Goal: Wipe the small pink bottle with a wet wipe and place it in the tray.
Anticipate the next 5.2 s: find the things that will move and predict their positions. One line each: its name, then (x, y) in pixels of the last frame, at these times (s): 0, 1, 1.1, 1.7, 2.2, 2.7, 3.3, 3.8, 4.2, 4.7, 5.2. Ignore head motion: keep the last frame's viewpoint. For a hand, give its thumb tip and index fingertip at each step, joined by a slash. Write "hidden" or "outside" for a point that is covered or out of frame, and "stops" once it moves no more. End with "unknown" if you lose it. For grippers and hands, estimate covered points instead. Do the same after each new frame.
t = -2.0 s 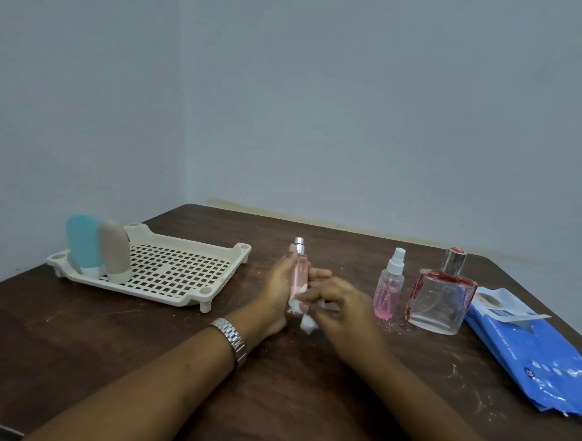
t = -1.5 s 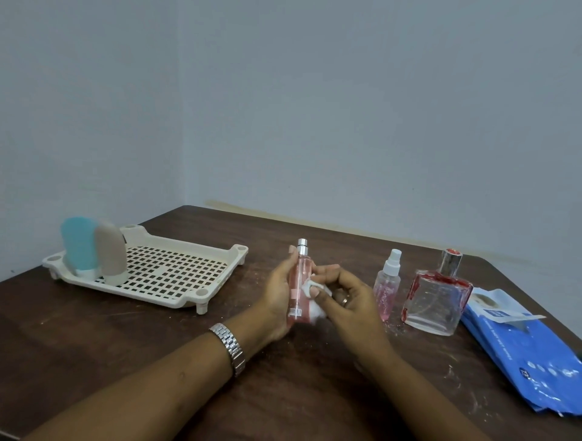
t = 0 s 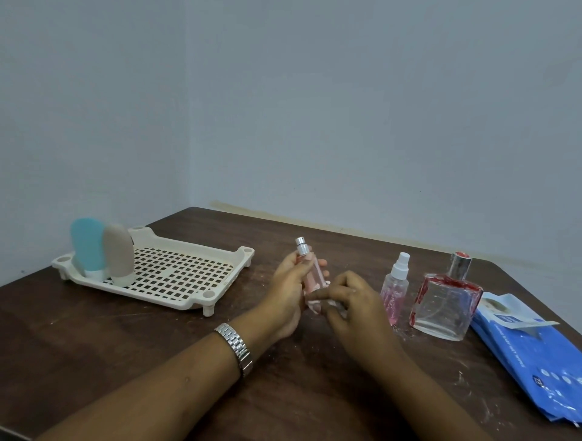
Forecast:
small pink perfume bottle with silver top: (312, 275) (309, 280) (318, 292) (304, 282) (325, 297) (300, 278) (305, 277) (202, 240) (142, 253) (149, 257) (146, 251)
white wet wipe: (331, 305) (320, 302) (327, 294) (317, 317) (343, 296) (319, 327) (337, 314) (285, 290) (260, 284) (261, 287) (260, 291)
left hand: (311, 254)/(319, 247) (311, 255)/(321, 257) (324, 263)/(330, 267) (304, 252)/(312, 259) (345, 268)/(341, 274) (300, 247)/(299, 256) (326, 261)/(308, 258) (223, 238)/(209, 219) (156, 240)/(132, 236) (156, 247)/(145, 236) (152, 247)/(135, 230)
right hand: (317, 303)/(303, 293) (314, 303)/(310, 296) (322, 290)/(323, 284) (306, 306)/(309, 302) (336, 279)/(336, 278) (313, 304)/(312, 304) (338, 293)/(339, 287) (293, 287)/(280, 271) (268, 279)/(259, 267) (268, 281)/(260, 269) (266, 285)/(256, 272)

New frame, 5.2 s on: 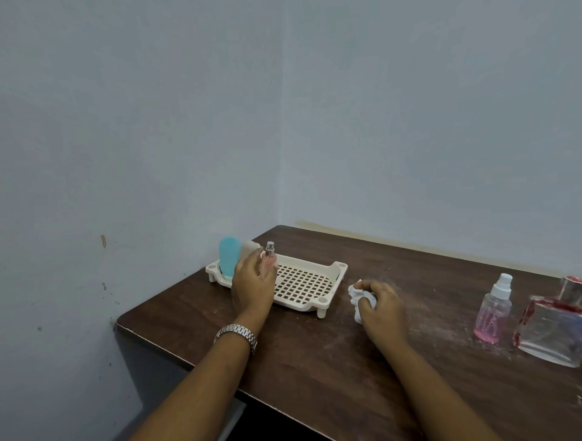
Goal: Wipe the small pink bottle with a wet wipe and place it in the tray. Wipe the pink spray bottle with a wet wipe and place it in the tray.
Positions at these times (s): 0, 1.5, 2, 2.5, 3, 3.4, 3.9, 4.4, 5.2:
pink spray bottle with white nozzle: (494, 310) (494, 310) (495, 302) (444, 296) (425, 303) (423, 306) (426, 310) (425, 318) (419, 309)
white wet wipe: (360, 301) hidden (479, 321) (509, 298) (453, 279) (448, 282) (450, 279) (459, 283) (452, 292)
left hand: (274, 261)/(261, 247) (374, 269)/(364, 246) (506, 289)/(500, 276) (455, 277)/(454, 272) (437, 282)/(444, 282) (436, 284)/(442, 281) (444, 284)/(448, 280) (454, 297)/(452, 293) (447, 295)/(444, 280)
right hand: (365, 297)/(356, 285) (432, 351)/(418, 324) (492, 332)/(474, 320) (507, 294)/(504, 284) (458, 265)/(453, 260) (443, 282)/(446, 284) (442, 275)/(439, 268) (450, 270)/(450, 269) (446, 272)/(445, 278)

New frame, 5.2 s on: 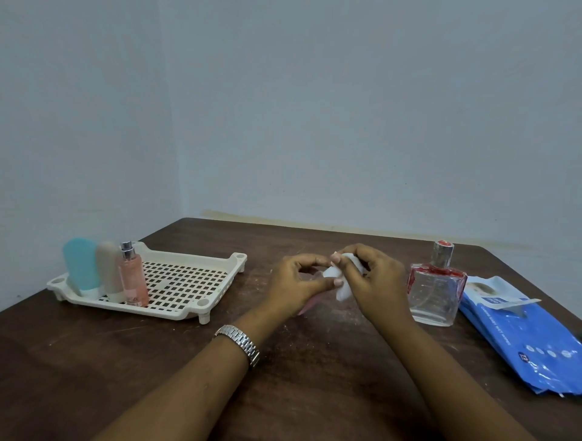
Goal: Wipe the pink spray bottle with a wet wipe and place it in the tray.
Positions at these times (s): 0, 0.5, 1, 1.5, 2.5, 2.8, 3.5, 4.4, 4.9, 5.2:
pink spray bottle with white nozzle: (316, 297) (322, 291) (328, 294) (320, 289) (311, 283) (310, 283) (308, 291) (303, 294) (290, 286) (286, 285)
white wet wipe: (343, 275) (330, 267) (337, 271) (326, 279) (343, 278) (337, 274) (318, 282) (314, 283) (300, 278) (296, 283)
left hand: (340, 279)/(338, 262) (327, 270)/(325, 256) (331, 274)/(336, 258) (319, 268)/(321, 254) (301, 259)/(313, 257) (299, 258)/(311, 258) (310, 258)/(319, 259) (302, 259)/(316, 265) (289, 252)/(310, 263) (287, 251)/(309, 264)
right hand: (337, 255)/(335, 261) (329, 263)/(326, 251) (338, 257)/(336, 257) (327, 271)/(324, 263) (358, 266)/(340, 262) (342, 283)/(332, 255) (321, 281)/(314, 272) (322, 285)/(310, 268) (310, 284)/(297, 266) (307, 286)/(292, 275)

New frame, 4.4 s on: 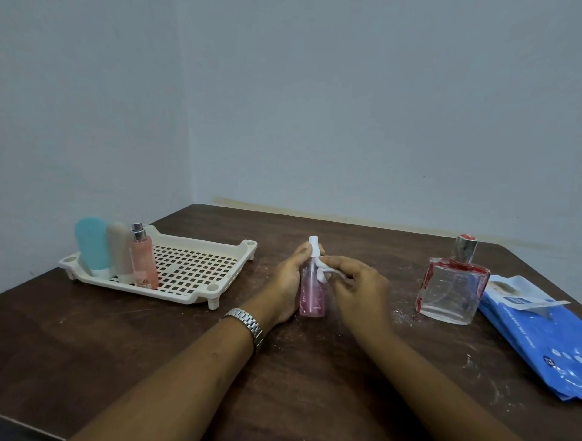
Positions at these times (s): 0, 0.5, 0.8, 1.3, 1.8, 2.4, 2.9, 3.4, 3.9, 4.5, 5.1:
pink spray bottle with white nozzle: (312, 280) (299, 271) (295, 270) (290, 265) (285, 263) (307, 275) (289, 265) (284, 261) (283, 260) (275, 256) (280, 258)
white wet wipe: (324, 269) (309, 264) (305, 268) (299, 279) (289, 289) (326, 263) (303, 273) (302, 281) (310, 278) (301, 284) (306, 277)
left hand: (312, 246)/(326, 252) (298, 238)/(319, 250) (296, 237)/(319, 250) (286, 231)/(316, 247) (273, 230)/(302, 246) (305, 240)/(320, 251) (280, 231)/(306, 246) (273, 228)/(305, 251) (269, 230)/(303, 252) (250, 231)/(283, 248) (255, 229)/(287, 248)
right hand: (331, 272)/(320, 254) (320, 270)/(306, 251) (316, 272)/(301, 260) (309, 279)/(294, 273) (305, 288)/(286, 286) (329, 267)/(318, 251) (306, 278)/(296, 261) (314, 284)/(301, 285) (295, 284)/(298, 273) (281, 285)/(282, 283) (299, 272)/(315, 276)

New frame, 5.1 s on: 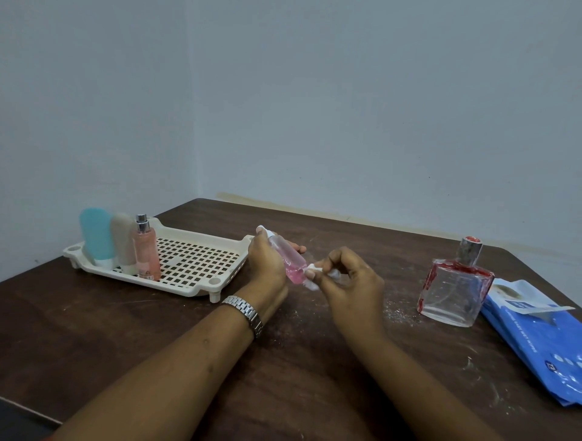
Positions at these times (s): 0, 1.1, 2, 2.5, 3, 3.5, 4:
pink spray bottle with white nozzle: (286, 256) (307, 272) (317, 273) (321, 277) (319, 274) (316, 273) (314, 272)
white wet wipe: (313, 275) (321, 269) (337, 269) (329, 268) (332, 270) (336, 269) (337, 270)
left hand: (261, 226)/(292, 246) (308, 235)/(322, 244) (322, 238)/(322, 241) (328, 241)/(313, 242) (327, 240)/(315, 242) (323, 238)/(312, 241) (319, 238)/(309, 240)
right hand: (305, 270)/(321, 275) (324, 273)/(314, 257) (333, 270)/(326, 260) (341, 270)/(326, 260) (342, 272)/(329, 264) (335, 269)/(324, 266) (337, 269)/(327, 261)

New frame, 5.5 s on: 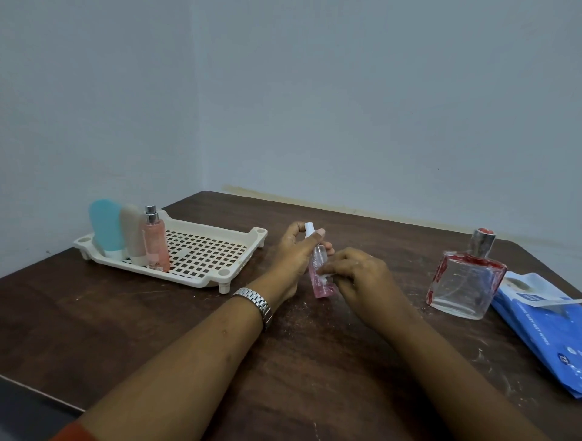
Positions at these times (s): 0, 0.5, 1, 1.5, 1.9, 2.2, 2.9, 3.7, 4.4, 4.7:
white wet wipe: (326, 276) (326, 282) (333, 285) (331, 285) (331, 283) (341, 286) (331, 286) (343, 280) (335, 275) (347, 267)
left hand: (324, 230)/(318, 229) (317, 230)/(312, 232) (310, 232)/(307, 235) (330, 237)/(315, 232) (332, 233)/(314, 238) (331, 231)/(307, 239) (319, 218)/(310, 233) (326, 218)/(321, 233) (317, 217)/(319, 238) (322, 218)/(327, 238)
right hand: (334, 278)/(318, 272) (337, 285)/(320, 279) (332, 287)/(319, 280) (333, 288)/(320, 283) (332, 287)/(319, 282) (336, 286)/(323, 283) (331, 286)/(318, 284) (345, 279)/(331, 276) (329, 279)/(324, 274) (340, 264)/(347, 258)

